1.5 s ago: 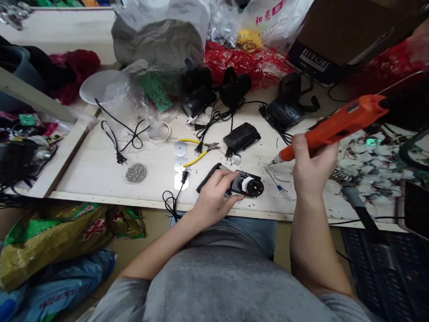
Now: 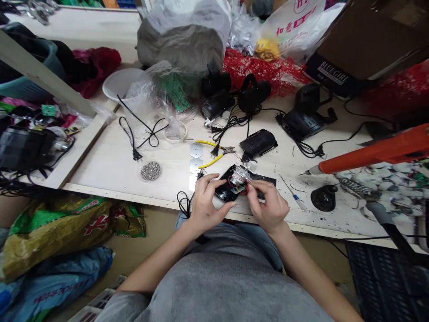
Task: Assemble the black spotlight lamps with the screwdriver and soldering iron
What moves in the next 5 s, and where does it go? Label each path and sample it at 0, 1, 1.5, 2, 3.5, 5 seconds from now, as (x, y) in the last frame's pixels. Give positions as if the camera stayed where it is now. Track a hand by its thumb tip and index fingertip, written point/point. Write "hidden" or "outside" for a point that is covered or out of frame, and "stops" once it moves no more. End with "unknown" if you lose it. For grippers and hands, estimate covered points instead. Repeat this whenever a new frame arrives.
motor assembly with black disc: (240, 177) (236, 181) (233, 182) (231, 182) (231, 180) (226, 176)
left hand: (236, 202)/(226, 182) (232, 211)/(229, 192) (234, 215)/(228, 196) (219, 202)/(224, 195) (224, 197)/(221, 194) (229, 201)/(218, 183)
right hand: (251, 185)/(249, 186) (242, 187)/(242, 192) (241, 184)/(242, 187) (240, 186)/(241, 189) (241, 183)/(242, 185) (235, 183)/(232, 182)

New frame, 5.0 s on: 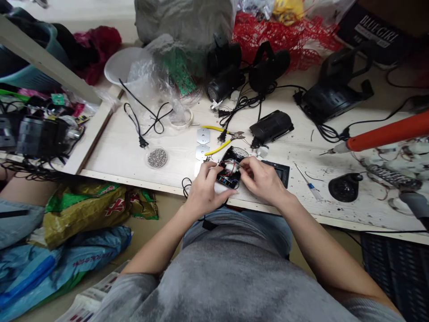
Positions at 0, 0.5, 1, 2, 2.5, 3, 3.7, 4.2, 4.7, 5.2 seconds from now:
left hand: (235, 187)/(224, 169) (235, 180)/(218, 161) (236, 182)/(216, 163) (238, 182)/(218, 165) (240, 184)/(217, 166) (240, 179)/(214, 161) (241, 181)/(229, 152) (241, 190)/(223, 157) (226, 183)/(234, 178) (230, 182)/(234, 177)
right hand: (242, 170)/(239, 168) (243, 162)/(241, 163) (243, 164)/(241, 164) (243, 162)/(244, 165) (243, 164)/(243, 167) (242, 162)/(242, 166) (245, 162)/(243, 167) (257, 183)/(251, 179) (234, 200)/(231, 201) (251, 177)/(246, 180)

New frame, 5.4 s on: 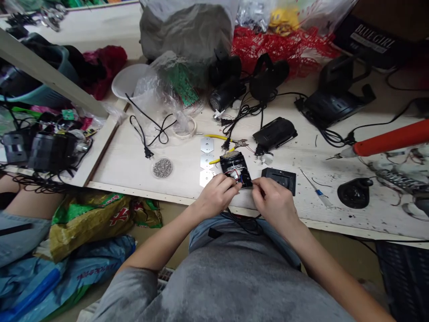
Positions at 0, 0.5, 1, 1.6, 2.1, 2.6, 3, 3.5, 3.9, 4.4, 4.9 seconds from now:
left hand: (236, 190)/(242, 187) (237, 189)/(240, 188) (236, 188)/(240, 187) (226, 184)/(239, 181) (231, 185)/(234, 180) (228, 175)/(225, 170) (231, 178)/(232, 176) (232, 180)/(231, 182) (229, 177)/(230, 179) (233, 191)/(235, 183) (234, 188)/(233, 186)
right hand: (257, 185)/(251, 186) (246, 180)/(248, 186) (248, 188)/(244, 189) (237, 174)/(224, 170) (239, 173)/(231, 175) (237, 174)/(224, 169) (238, 174)/(228, 173) (236, 179)/(230, 179) (239, 178)/(232, 181) (238, 181)/(237, 186) (237, 178)/(232, 182)

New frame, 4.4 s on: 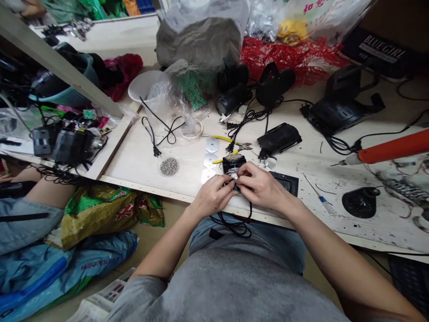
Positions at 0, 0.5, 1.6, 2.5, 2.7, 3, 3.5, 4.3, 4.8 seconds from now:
black lamp housing with power cord: (235, 172) (235, 169) (235, 172) (236, 177) (236, 177) (237, 177) (238, 179) (238, 173) (217, 164)
black lamp cover shell: (280, 140) (280, 140) (271, 137) (236, 170) (237, 170) (239, 170) (240, 172) (241, 165) (219, 156)
left hand: (235, 191)/(238, 184) (236, 189)/(235, 187) (234, 201)/(221, 149) (236, 198)/(228, 146) (236, 197)/(228, 146) (236, 196)/(229, 146) (236, 199)/(231, 146) (247, 171)/(223, 137) (214, 152)/(215, 151)
right hand: (240, 182)/(239, 187) (239, 179)/(235, 183) (262, 158)/(274, 118) (238, 188)/(227, 160) (238, 188)/(228, 160) (239, 188)/(227, 165) (239, 191)/(227, 166) (246, 184)/(245, 160) (237, 180)/(237, 180)

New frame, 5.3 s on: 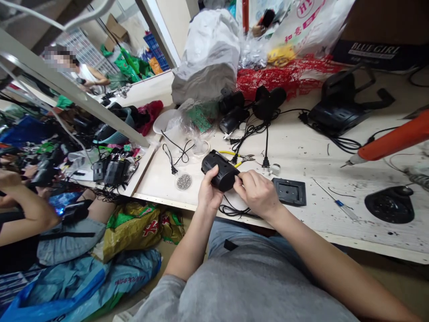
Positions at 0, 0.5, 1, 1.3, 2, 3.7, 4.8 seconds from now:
black lamp housing with power cord: (220, 174) (219, 169) (227, 171) (225, 172) (232, 178) (239, 179) (253, 173)
black lamp cover shell: (221, 168) (219, 163) (228, 166) (226, 167) (235, 175) (238, 183) (254, 179)
left hand: (217, 165)/(219, 163) (220, 172)/(213, 162) (226, 171)/(219, 160) (217, 167)/(222, 164) (235, 177)/(231, 162) (231, 159)/(247, 166) (251, 150)/(254, 163)
right hand: (237, 177)/(237, 184) (222, 182)/(238, 165) (226, 182)/(239, 168) (225, 183)/(235, 164) (243, 173)/(242, 164) (261, 165)/(242, 167) (248, 182)/(242, 162)

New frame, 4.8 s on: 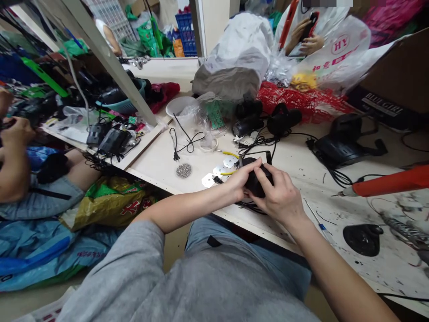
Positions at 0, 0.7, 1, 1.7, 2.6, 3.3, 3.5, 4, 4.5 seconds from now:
black lamp housing with power cord: (258, 179) (272, 175) (266, 176) (272, 164) (274, 159) (251, 175) (251, 172) (253, 161) (253, 161)
black lamp cover shell: (257, 184) (270, 181) (264, 182) (269, 171) (270, 165) (247, 183) (245, 180) (252, 157) (254, 156)
left hand: (262, 157)/(261, 169) (262, 186)/(255, 167) (264, 196)/(262, 166) (283, 178)/(269, 160) (265, 160)/(252, 151) (251, 169)/(252, 171) (251, 170)/(251, 168) (250, 144)/(260, 157) (242, 149)/(250, 161)
right hand: (250, 186)/(253, 165) (264, 184)/(281, 168) (265, 187)/(274, 166) (307, 159)/(286, 155) (293, 163)/(289, 155) (260, 175)/(272, 151) (254, 164)/(262, 147) (269, 135)/(259, 148) (252, 157)/(269, 135)

